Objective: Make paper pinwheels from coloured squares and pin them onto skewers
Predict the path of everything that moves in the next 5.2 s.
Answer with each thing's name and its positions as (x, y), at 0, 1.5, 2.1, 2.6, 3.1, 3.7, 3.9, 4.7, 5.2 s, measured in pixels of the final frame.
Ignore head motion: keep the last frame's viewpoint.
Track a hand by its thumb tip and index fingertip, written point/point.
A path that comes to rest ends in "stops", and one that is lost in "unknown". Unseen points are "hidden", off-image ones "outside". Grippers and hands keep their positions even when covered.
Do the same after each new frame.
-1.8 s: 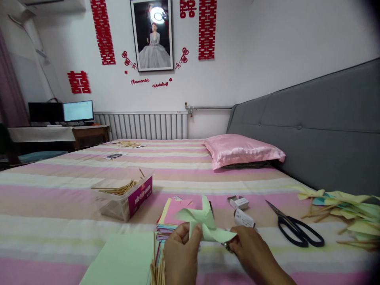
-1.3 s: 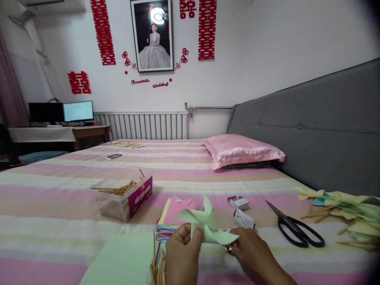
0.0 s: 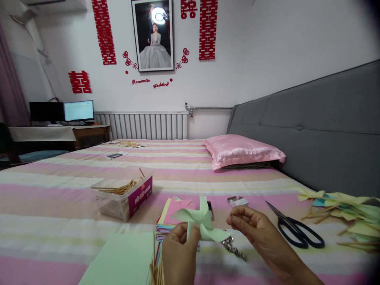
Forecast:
green paper pinwheel: (200, 221) (210, 222) (210, 221) (209, 221) (213, 226) (215, 229) (215, 230) (220, 231) (218, 232)
metal thumbtack: (230, 215) (217, 234) (216, 231) (215, 232) hidden hidden hidden hidden (218, 232)
left hand: (199, 222)/(201, 227) (216, 230)/(219, 229) (216, 229)/(218, 227) (215, 231)/(216, 233) (212, 233)/(213, 241) (214, 234)/(217, 238) (216, 235)/(220, 235) (224, 235)/(225, 241) (222, 234)/(219, 237)
right hand: (231, 216)/(231, 215) (216, 235)/(216, 238) (217, 232)/(217, 238) (217, 232)/(221, 237) (215, 231)/(211, 217) (216, 232)/(209, 222) (217, 233)/(209, 222) (220, 229)/(216, 225) (223, 231)/(214, 228)

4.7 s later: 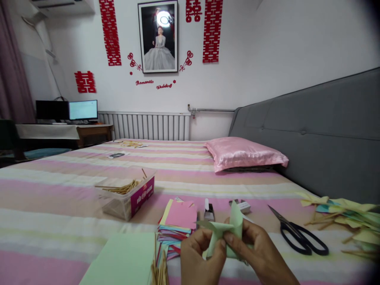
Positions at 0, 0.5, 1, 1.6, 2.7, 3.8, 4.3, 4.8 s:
green paper pinwheel: (223, 233) (221, 234) (229, 232) (228, 242) (224, 256) (220, 253) stops
left hand: (227, 238)/(228, 243) (224, 237)/(221, 239) (201, 238)/(200, 236) outside/(188, 282) (197, 240)/(204, 247) (196, 245)/(206, 248) (197, 243)/(205, 248) (193, 248)/(205, 247)
right hand: (224, 231)/(219, 227) (227, 233)/(217, 230) (229, 231)/(220, 225) (231, 246)/(221, 236) (230, 249)/(229, 249) (229, 250)/(227, 251) (229, 251)/(227, 250) (228, 248)/(230, 249)

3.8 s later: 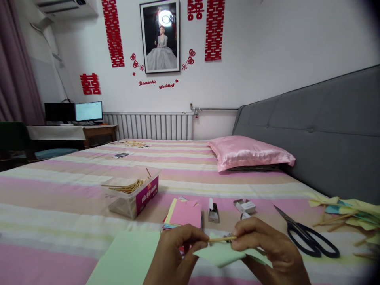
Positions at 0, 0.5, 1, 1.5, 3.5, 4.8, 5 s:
green paper pinwheel: (227, 253) (227, 253) (227, 252) (230, 248) (227, 207) (237, 196) (233, 194)
metal thumbtack: hidden hidden hidden hidden (226, 207) (237, 196) (233, 194)
wooden skewer: (215, 239) (215, 239) (214, 239) hidden (228, 251) (231, 231) (229, 229)
left hand: (202, 244)/(212, 247) (202, 242)/(210, 247) (198, 248)/(211, 246) (202, 246)/(215, 248) (231, 235)/(229, 239) (235, 238)/(238, 243) (234, 237)/(237, 242)
right hand: (236, 250)/(234, 252) (235, 251)/(234, 250) (234, 248)/(236, 249) (237, 244)/(239, 246) (227, 227)/(224, 228) (250, 206)/(249, 208) (241, 212)/(242, 220)

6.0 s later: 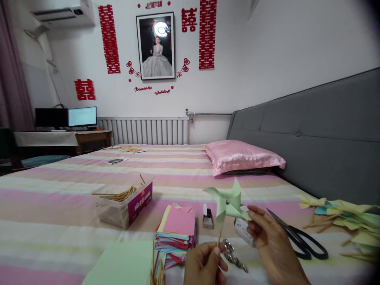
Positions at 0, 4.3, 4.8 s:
right hand: (248, 211)/(247, 207) (200, 236)/(187, 225) (197, 228)/(192, 223)

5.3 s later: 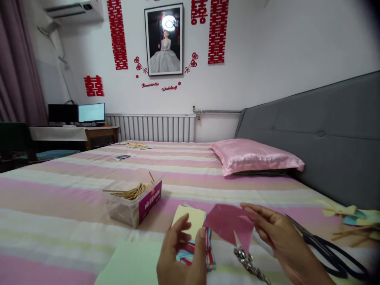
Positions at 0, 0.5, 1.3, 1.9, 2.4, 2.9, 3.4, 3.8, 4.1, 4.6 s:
pink paper square: (230, 224) (228, 250) (207, 237) (203, 245) (202, 241) (203, 240) (210, 242) (218, 244) (219, 250) (220, 252)
right hand: (245, 210)/(240, 207) (234, 220)/(229, 211) (225, 250)/(214, 265) (223, 251)/(221, 273) (227, 240)/(222, 253) (221, 259)/(204, 249) (218, 250)/(223, 262) (222, 237)/(232, 250) (222, 243)/(231, 254) (222, 248)/(231, 257)

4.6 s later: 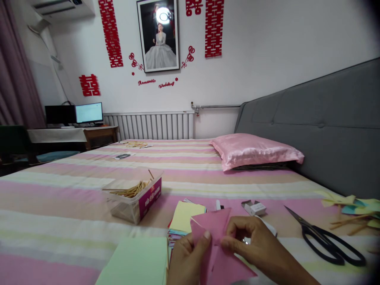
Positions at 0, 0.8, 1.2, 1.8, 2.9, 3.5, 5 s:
pink paper square: (218, 245) (217, 243) (217, 241) (212, 240) (200, 230) (201, 229) (226, 255)
left hand: (213, 232)/(220, 242) (216, 236)/(218, 238) (216, 237)/(218, 234) (210, 233)/(210, 239) (201, 227)/(202, 240) (207, 227)/(209, 237) unknown
right hand: (220, 241)/(228, 249) (219, 240)/(225, 237) (225, 233)/(219, 204) (231, 213)/(229, 200) (210, 234)/(214, 249) (211, 228)/(216, 243) (233, 269)/(217, 229)

